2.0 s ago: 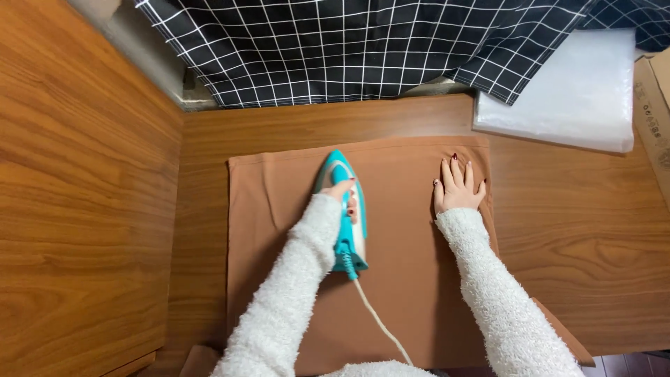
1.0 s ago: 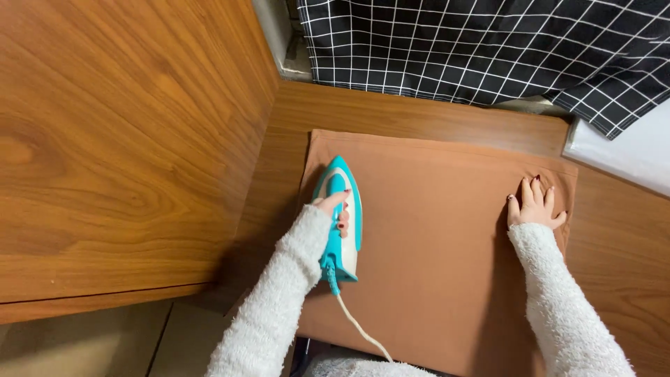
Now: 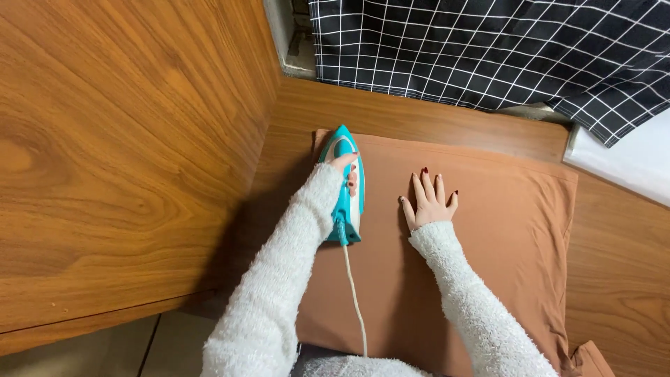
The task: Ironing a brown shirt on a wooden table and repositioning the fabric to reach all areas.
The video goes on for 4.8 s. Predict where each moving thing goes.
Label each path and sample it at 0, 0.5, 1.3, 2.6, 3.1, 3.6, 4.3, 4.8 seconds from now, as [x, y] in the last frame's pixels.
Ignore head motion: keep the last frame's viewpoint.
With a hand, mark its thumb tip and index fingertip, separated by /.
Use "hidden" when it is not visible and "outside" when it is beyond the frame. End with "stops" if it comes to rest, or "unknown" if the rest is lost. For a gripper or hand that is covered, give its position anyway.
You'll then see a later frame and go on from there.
teal and white iron: [343, 184] [332, 238] [331, 200] [331, 185] [331, 222] [338, 175] [339, 241] [335, 196]
left hand: [359, 157]/[356, 169] [347, 214]/[342, 226] [319, 177]/[342, 190] [341, 152]/[339, 166] [345, 193]/[339, 209] [361, 133]/[338, 149] [357, 216]/[349, 233] [366, 171]/[351, 181]

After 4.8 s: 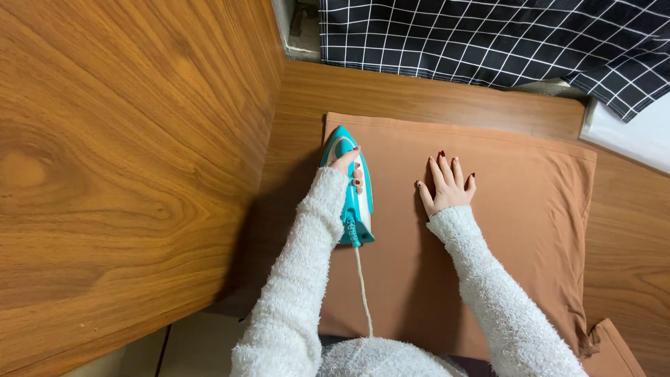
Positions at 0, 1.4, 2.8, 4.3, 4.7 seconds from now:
teal and white iron: [349, 184] [371, 177] [388, 171] [476, 197] [514, 193]
left hand: [382, 157]/[364, 168] [396, 139]/[356, 158] [360, 141]/[349, 137] [408, 155]/[394, 131] [421, 160]/[409, 135]
right hand: [420, 183]/[431, 159] [422, 182]/[432, 158] [429, 143]/[422, 152] [470, 174]/[474, 181] [514, 166]/[517, 172]

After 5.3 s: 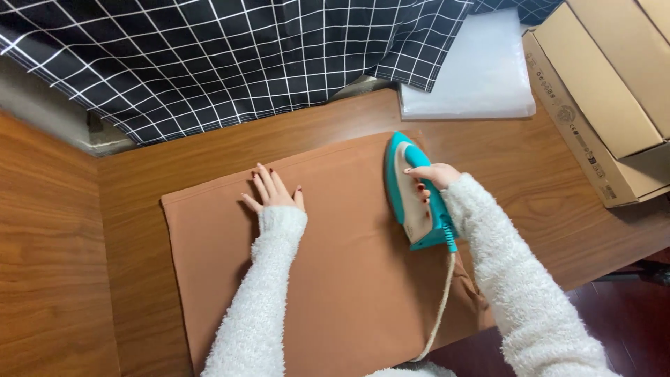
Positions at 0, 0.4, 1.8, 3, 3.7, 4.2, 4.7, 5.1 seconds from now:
teal and white iron: [417, 193] [393, 191] [415, 203] [413, 205] [413, 190] [415, 214] [408, 173] [414, 214]
left hand: [300, 190]/[274, 174] [332, 182]/[313, 162] stops
right hand: [406, 175]/[413, 180] [383, 171]/[392, 177] [410, 184]/[416, 192] [409, 184]/[412, 193] [409, 170]/[412, 180] [411, 194]/[416, 204] [407, 144]/[411, 154] [413, 195]/[417, 207]

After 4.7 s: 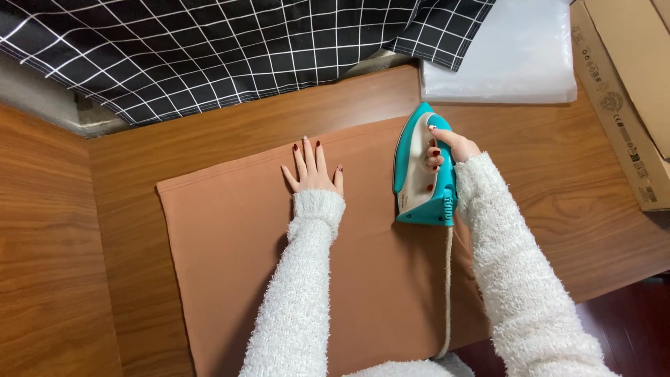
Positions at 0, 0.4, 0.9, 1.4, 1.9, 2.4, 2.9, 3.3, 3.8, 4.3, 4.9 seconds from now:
teal and white iron: [425, 167] [430, 214] [425, 196] [426, 166] [437, 227] [428, 169] [452, 235] [447, 205] [444, 176] [426, 239] [418, 167]
right hand: [427, 133]/[430, 144] [430, 194]/[433, 206] [425, 169]/[427, 181] [426, 139]/[428, 150] [438, 207]/[441, 220] [433, 137]/[437, 150] [456, 216]/[458, 230] [449, 178]/[451, 191] [447, 142]/[446, 156] [424, 221]/[428, 232] [418, 138]/[423, 147]

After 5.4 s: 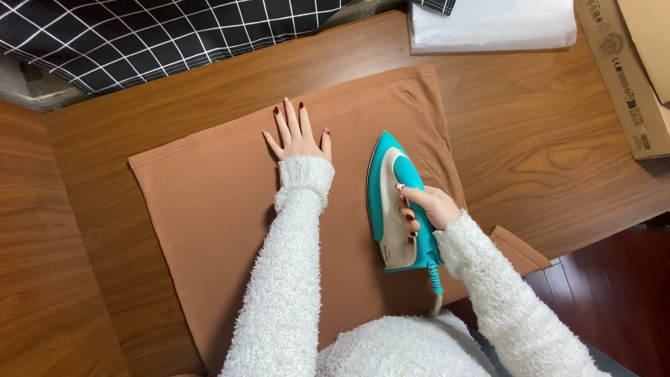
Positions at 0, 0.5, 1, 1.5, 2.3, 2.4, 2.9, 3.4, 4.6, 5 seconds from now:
teal and white iron: [400, 204] [393, 138] [387, 191] [374, 174] [376, 187] [375, 201] [372, 210] [376, 207] [339, 133] [353, 206]
left hand: [325, 131]/[302, 108] [325, 132]/[301, 108] [325, 131]/[301, 108] [324, 130]/[301, 107] [323, 132]/[299, 109] [323, 131]/[300, 109] [312, 142]/[293, 123] [402, 215]/[390, 235] [373, 92]/[353, 106] [376, 184]/[364, 193]
right hand: [396, 190]/[401, 202] [388, 107]/[391, 118] [383, 177]/[387, 188] [368, 156]/[371, 166] [370, 170]/[375, 183] [370, 185]/[373, 196] [394, 171]/[387, 184] [393, 145]/[402, 119] stops

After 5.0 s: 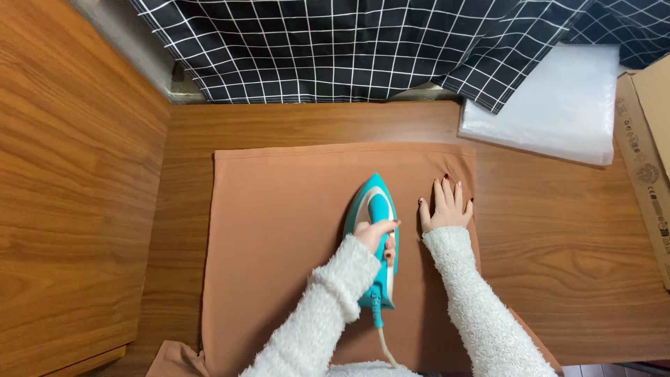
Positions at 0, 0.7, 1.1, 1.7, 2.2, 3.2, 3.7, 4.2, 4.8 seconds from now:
teal and white iron: [375, 240] [380, 232] [351, 189] [257, 209] [278, 268] [238, 247] [241, 234] [241, 189] [245, 265]
left hand: [400, 223]/[387, 229] [405, 205]/[400, 217] [371, 157]/[361, 166] [253, 172]/[253, 185] [280, 240]/[282, 253] [240, 221]/[240, 234] [237, 204]/[239, 216] [235, 153]/[238, 165] [242, 236]/[246, 250]
right hand: [423, 198]/[436, 180] [422, 199]/[436, 181] [423, 198]/[437, 181] [422, 199]/[436, 181] [309, 199]/[320, 176] stops

